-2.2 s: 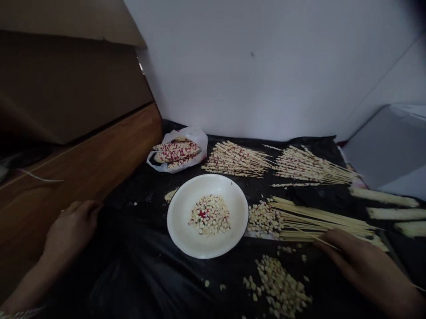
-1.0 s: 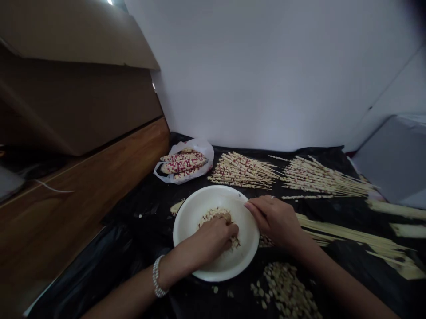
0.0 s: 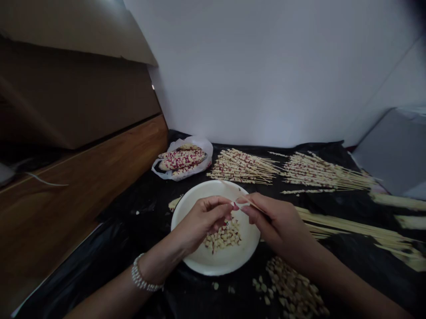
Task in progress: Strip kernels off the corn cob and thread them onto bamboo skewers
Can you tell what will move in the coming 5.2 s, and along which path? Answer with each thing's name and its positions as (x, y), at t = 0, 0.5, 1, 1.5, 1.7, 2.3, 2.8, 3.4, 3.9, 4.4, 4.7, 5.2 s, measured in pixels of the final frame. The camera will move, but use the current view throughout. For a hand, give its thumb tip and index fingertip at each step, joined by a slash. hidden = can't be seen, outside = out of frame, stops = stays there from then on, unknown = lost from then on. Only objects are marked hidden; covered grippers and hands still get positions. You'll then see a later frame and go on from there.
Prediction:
bamboo skewer: (256, 206) (249, 214) (298, 150) (235, 222) (235, 220) (237, 220) (237, 220) (239, 220) stops
handful of corn kernels: (221, 220) (220, 228) (215, 216) (211, 215) (208, 212) stops
left hand: (235, 205)/(235, 212) (234, 216)/(236, 218) (224, 204)/(226, 199) (219, 199)/(221, 195) (218, 197)/(219, 192) (215, 196)/(217, 189) (216, 195)/(216, 190) (217, 195)/(217, 192) (218, 196)/(220, 188) (214, 195)/(215, 187) (216, 197)/(218, 189) (216, 196)/(217, 190)
right hand: (246, 209)/(238, 211) (242, 219)/(232, 214) (297, 162)/(278, 148) (237, 231)/(219, 225) (238, 228)/(222, 226) (238, 228)/(222, 220) (239, 226)/(224, 225) (240, 226)/(225, 226) (243, 227)/(231, 237) (241, 230)/(229, 238) (242, 229)/(230, 242) (241, 230)/(229, 239)

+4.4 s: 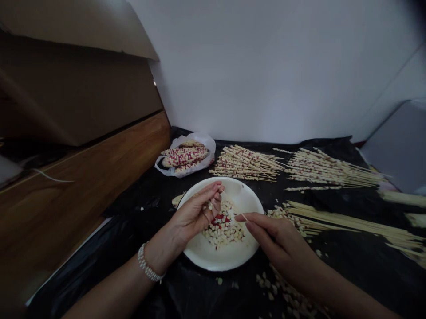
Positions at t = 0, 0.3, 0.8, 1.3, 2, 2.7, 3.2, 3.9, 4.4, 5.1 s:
bamboo skewer: (245, 218) (245, 219) (245, 218) (245, 219) (246, 220) (250, 218) (255, 199) (264, 205) stops
left hand: (217, 191)/(218, 183) (220, 193)/(222, 186) (219, 192)/(221, 186) (219, 193)/(220, 187) (222, 196)/(222, 191) (227, 198)/(227, 195) (223, 206)/(229, 189) (219, 194)/(220, 188) stops
right hand: (246, 226)/(233, 234) (247, 226)/(235, 238) (246, 226)/(233, 235) (246, 226)/(239, 241) (248, 226)/(234, 233) (250, 223)/(239, 234) (267, 208)/(252, 203) (281, 211)/(264, 209) (279, 211)/(262, 209) (278, 211)/(260, 208)

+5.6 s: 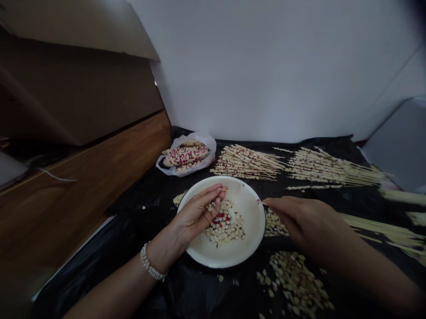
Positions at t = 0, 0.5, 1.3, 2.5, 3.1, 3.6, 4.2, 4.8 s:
handful of corn kernels: (211, 206) (210, 204) (222, 209) (213, 207) stops
left hand: (219, 193)/(219, 186) (219, 190)/(219, 185) (226, 218)/(234, 195) (221, 194)/(220, 188) (218, 190)/(219, 185) stops
right hand: (277, 210)/(261, 208) (275, 211)/(261, 211) (268, 213)/(256, 213) (281, 210)/(267, 208) (281, 209)/(266, 208) (280, 209)/(266, 208) (277, 210)/(265, 209) (276, 212)/(268, 217)

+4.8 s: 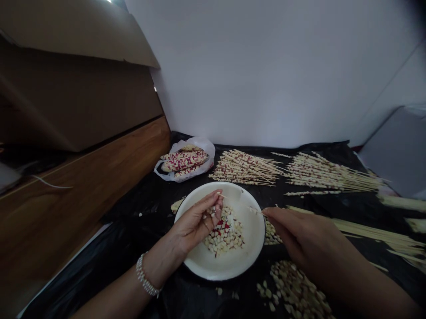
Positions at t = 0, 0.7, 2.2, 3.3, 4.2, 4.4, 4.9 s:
bamboo skewer: (261, 214) (262, 215) (254, 211) (255, 211) (257, 212) (256, 213) (248, 216)
handful of corn kernels: (211, 212) (211, 212) (211, 218) (206, 212) (206, 212) (207, 213) (214, 226)
left hand: (217, 197)/(219, 191) (219, 201)/(219, 195) (219, 204)/(224, 201) (214, 197)/(217, 190) (215, 198)/(216, 193) (217, 200)/(217, 194) (228, 213)/(230, 207)
right hand: (276, 221)/(268, 227) (280, 227)/(273, 238) (267, 223)/(255, 218) (269, 224)/(256, 220) (270, 223)/(258, 222) (269, 224)/(258, 222) (264, 230)/(250, 227)

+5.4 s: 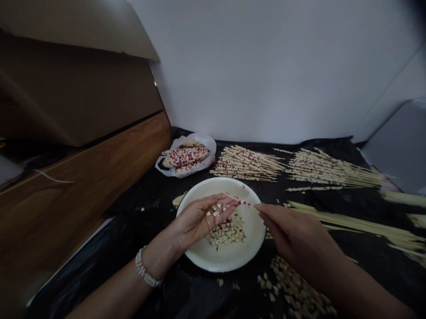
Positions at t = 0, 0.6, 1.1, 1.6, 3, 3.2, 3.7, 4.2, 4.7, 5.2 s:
left hand: (221, 201)/(227, 193) (215, 198)/(222, 190) (216, 200)/(222, 190) (216, 196)/(217, 188) (215, 191)/(216, 189) (216, 192)/(216, 190) (227, 208)/(230, 198) (222, 206)/(226, 189) (218, 199)/(224, 188) (215, 194)/(216, 188)

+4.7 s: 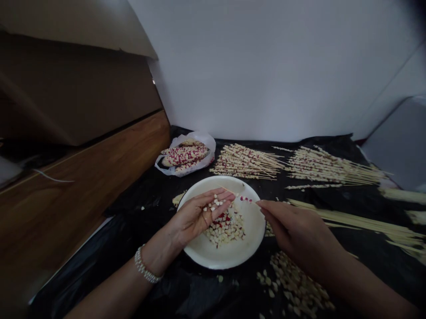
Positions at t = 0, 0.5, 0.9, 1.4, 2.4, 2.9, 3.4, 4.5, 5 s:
handful of corn kernels: (214, 205) (208, 205) (206, 206) (205, 205) (205, 205) (207, 206) (214, 212) (214, 208) (211, 206)
left hand: (217, 198)/(223, 186) (214, 193)/(215, 187) (214, 193)/(213, 186) (213, 190)/(213, 185) (212, 191)/(212, 185) (214, 191)/(215, 185) (224, 200)/(225, 194) (218, 197)/(226, 190) (217, 195)/(220, 189)

